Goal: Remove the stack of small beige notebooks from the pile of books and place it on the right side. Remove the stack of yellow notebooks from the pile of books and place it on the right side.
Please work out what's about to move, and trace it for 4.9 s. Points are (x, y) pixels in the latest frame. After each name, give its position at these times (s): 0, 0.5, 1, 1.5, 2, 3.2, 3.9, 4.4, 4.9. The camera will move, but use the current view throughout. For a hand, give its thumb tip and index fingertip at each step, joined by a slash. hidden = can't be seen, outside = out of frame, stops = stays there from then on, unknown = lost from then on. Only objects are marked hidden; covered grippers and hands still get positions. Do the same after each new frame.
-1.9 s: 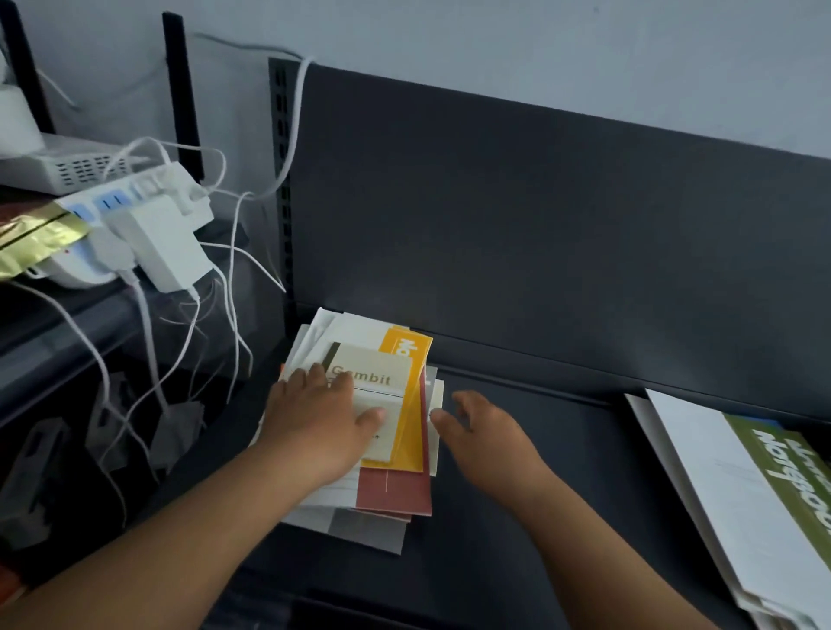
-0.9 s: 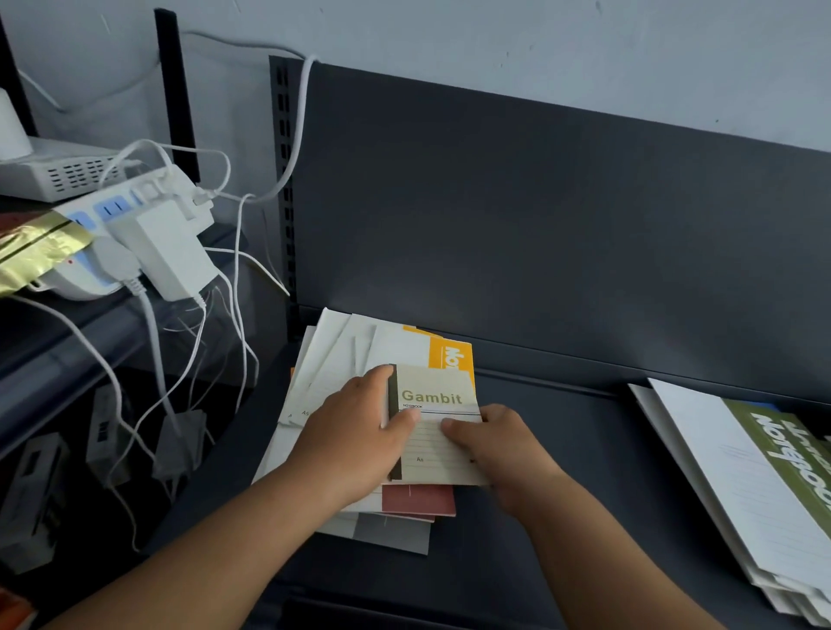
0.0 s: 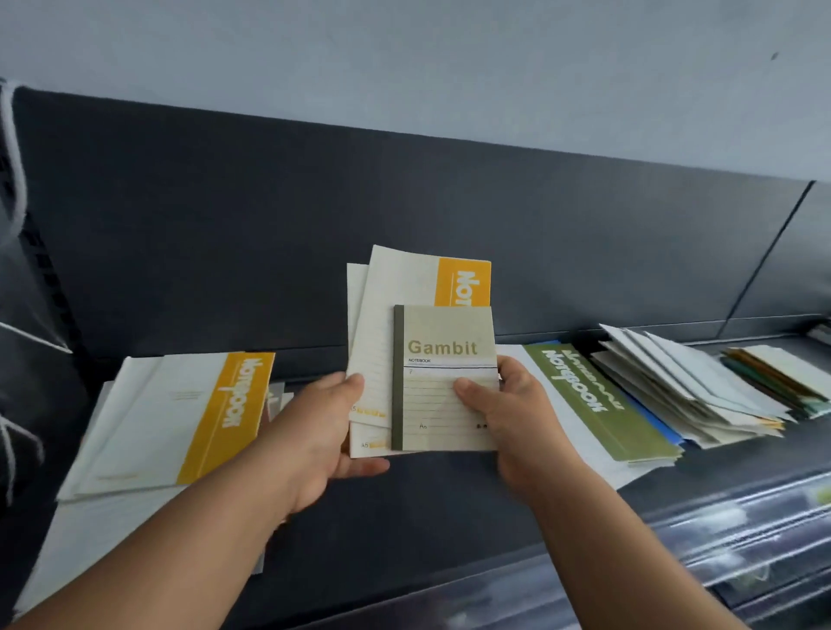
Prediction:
small beige Gambit notebook: (445, 378) (772, 432) outside outside (821, 362) (814, 378) stops
yellow and white notebooks (first bunch): (409, 340) (699, 379) (778, 372) (695, 361) (692, 375) stops
left hand: (357, 373)/(379, 377) (677, 433)/(709, 421) (774, 402)/(791, 385) (705, 368)/(695, 354) (738, 367)/(720, 328) (735, 409)/(687, 365) outside (211, 523)/(115, 491) (150, 451)/(99, 439)
right hand: (454, 381)/(458, 362) (783, 430)/(788, 413) outside outside outside/(828, 338) (751, 390)/(718, 353) (531, 520)/(488, 450) (324, 432)/(315, 407) (257, 408)/(272, 420)

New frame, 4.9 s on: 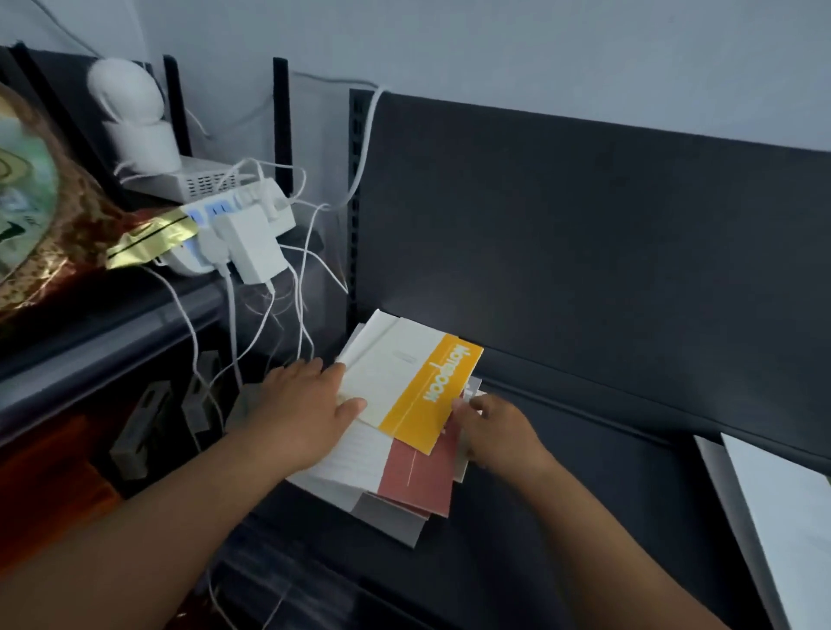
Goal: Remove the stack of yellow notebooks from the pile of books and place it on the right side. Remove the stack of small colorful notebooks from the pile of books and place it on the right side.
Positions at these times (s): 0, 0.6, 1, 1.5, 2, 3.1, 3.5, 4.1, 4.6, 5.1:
yellow and white notebooks (second bunch): (408, 381) (425, 391) (441, 407) (554, 396) outside outside outside outside outside outside
large red and white notebook: (387, 457) (405, 469) (402, 482) (470, 461) (729, 524) outside outside stops
left hand: (367, 391)/(341, 364) (392, 417)/(386, 395) (379, 411)/(366, 407) (431, 382)/(441, 383) (656, 481)/(703, 502) outside outside outside outside outside/(724, 594)
right hand: (451, 393)/(458, 409) (442, 416)/(447, 424) (463, 435)/(471, 428) (579, 451)/(583, 433) outside outside outside outside outside outside

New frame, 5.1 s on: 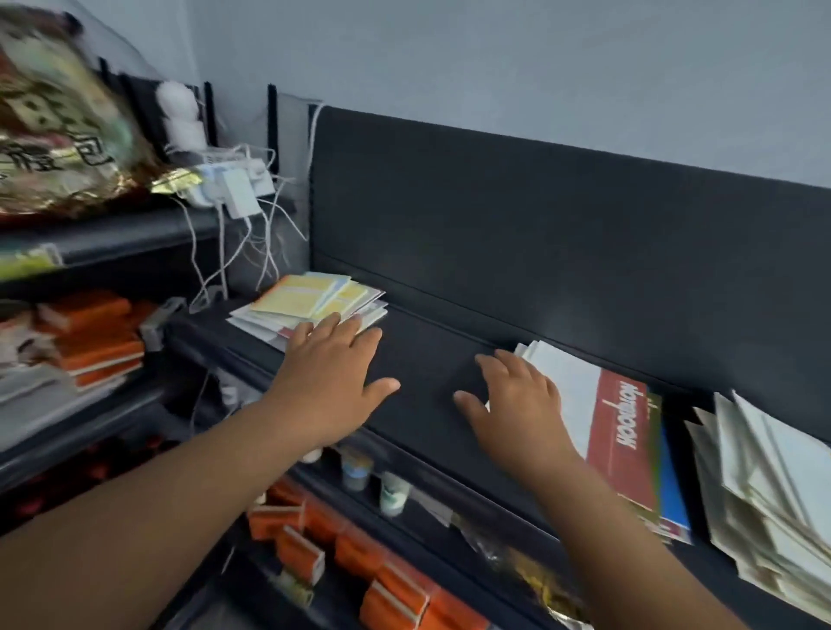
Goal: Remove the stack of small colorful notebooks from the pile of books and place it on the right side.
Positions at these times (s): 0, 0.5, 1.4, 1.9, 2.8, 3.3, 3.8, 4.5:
small yellow Gambit notebook with orange spine: (292, 295) (292, 295) (292, 295) (335, 323) (347, 313) (393, 328) (622, 523) outside
small blue and yellow Gambit notebooks: (338, 294) (338, 294) (338, 294) (343, 292) (351, 297) (403, 310) (591, 453) outside
grey and white notebooks: (309, 326) (309, 326) (309, 326) (298, 288) (319, 308) (370, 322) (551, 464) outside
left hand: (401, 370)/(382, 315) (262, 319)/(247, 285) (309, 294)/(307, 273) (311, 294)/(313, 281) (319, 283)/(334, 274) (375, 295)/(389, 289) (564, 444)/(586, 426) outside
right hand: (456, 387)/(475, 350) (342, 341)/(367, 318) (340, 297)/(353, 310) (342, 298)/(367, 304) (360, 309)/(372, 314) (418, 319)/(430, 325) (657, 502)/(673, 507) outside

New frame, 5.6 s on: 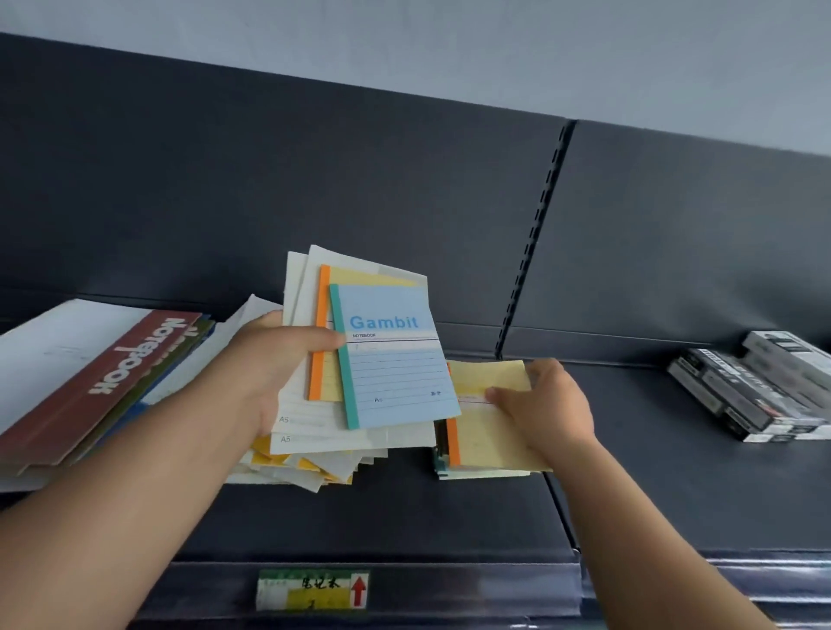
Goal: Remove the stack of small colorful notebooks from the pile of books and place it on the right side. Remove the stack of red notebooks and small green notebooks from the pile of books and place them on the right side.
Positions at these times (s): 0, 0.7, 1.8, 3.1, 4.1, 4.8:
small yellow Gambit notebook with orange spine: (493, 416) (489, 481) (489, 481) (489, 481) hidden hidden
small blue and yellow Gambit notebooks: (390, 353) (485, 388) (523, 405) (523, 405) hidden hidden
grey and white notebooks: (344, 357) (428, 382) (364, 369) (286, 359) stops
left hand: (347, 341)/(344, 324) (414, 351)/(432, 351) (316, 345)/(333, 345) (166, 369)/(143, 309) unknown
right hand: (490, 383)/(518, 373) (496, 387)/(509, 368) (401, 376)/(411, 351) (269, 381)/(289, 335) outside outside

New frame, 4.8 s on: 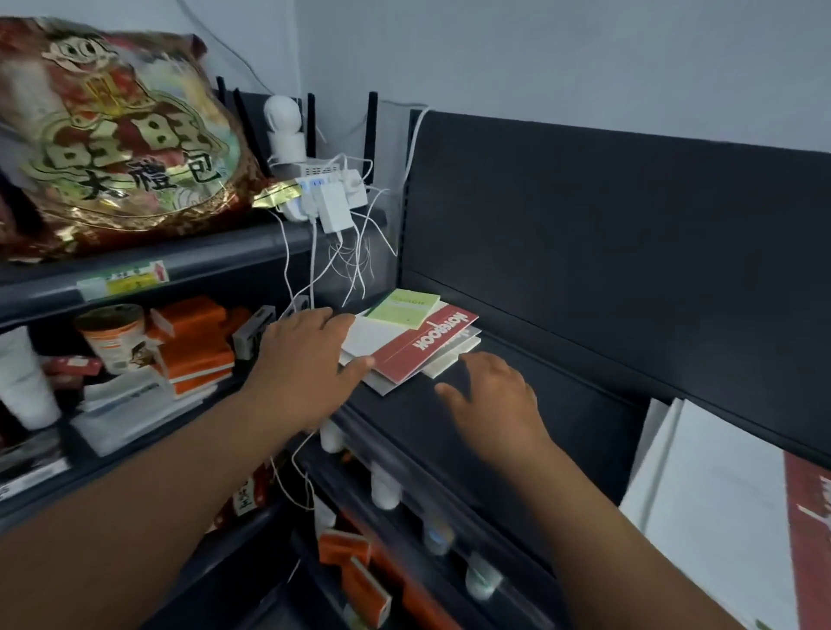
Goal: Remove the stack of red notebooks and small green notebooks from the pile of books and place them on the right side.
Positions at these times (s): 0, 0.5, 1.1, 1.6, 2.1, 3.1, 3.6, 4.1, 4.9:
small green Gambit notebook: (404, 308) (404, 308) (409, 310) (412, 311) (432, 327) (451, 312) (492, 305) (698, 372) outside
large red and white notebook: (405, 338) (405, 338) (396, 349) (408, 352) (419, 369) (436, 359) (470, 357) (644, 436) outside
left hand: (373, 353)/(353, 308) (385, 301)/(380, 294) (391, 318)/(394, 294) (388, 316)/(389, 286) (397, 327)/(406, 291) (415, 317)/(427, 301) (453, 309)/(469, 295) (607, 364)/(638, 364) outside
right hand: (439, 384)/(462, 354) (430, 330)/(452, 330) (417, 328)/(442, 330) (424, 331)/(443, 331) (440, 343)/(476, 343) (448, 340)/(474, 340) (485, 338)/(503, 334) (696, 428)/(720, 415) outside

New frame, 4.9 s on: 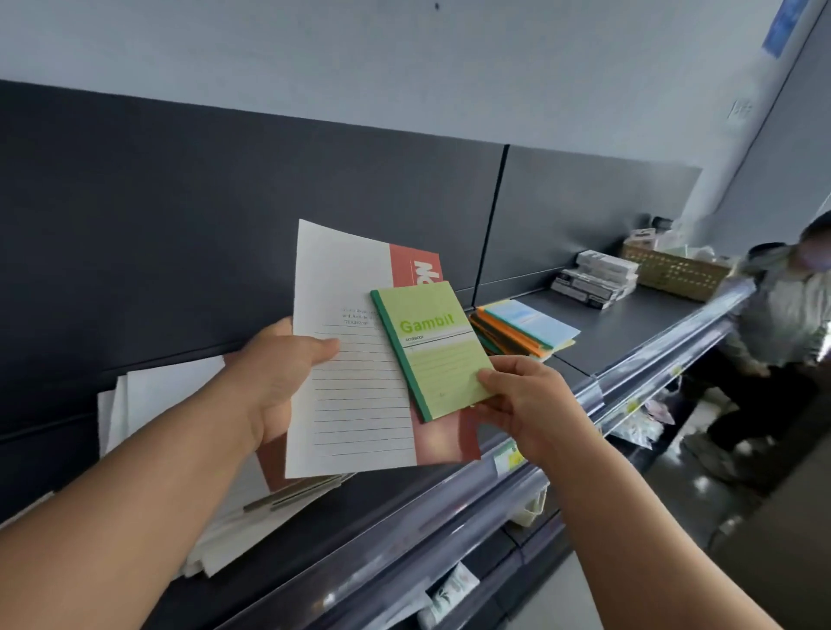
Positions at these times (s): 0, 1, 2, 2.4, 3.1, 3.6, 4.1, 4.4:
small green Gambit notebook: (434, 348) (528, 314) hidden hidden (534, 327) (534, 327) (534, 327) hidden
large red and white notebook: (377, 357) (433, 328) (212, 410) (211, 440) (161, 458) stops
small yellow Gambit notebook with orange spine: hidden hidden (71, 428) (14, 436) (406, 316) (523, 297) (531, 311) (554, 309)
left hand: (337, 347)/(348, 328) (450, 318)/(449, 302) outside/(10, 430) outside (360, 320)/(372, 316) (467, 321)/(449, 303) (464, 336)/(440, 312) (441, 345)/(414, 320)
right hand: (478, 374)/(474, 368) (542, 303)/(540, 291) (291, 355)/(280, 360) (278, 391)/(263, 392) (419, 329)/(407, 315) (542, 301)/(524, 294) (548, 311)/(536, 304) (504, 314)/(490, 297)

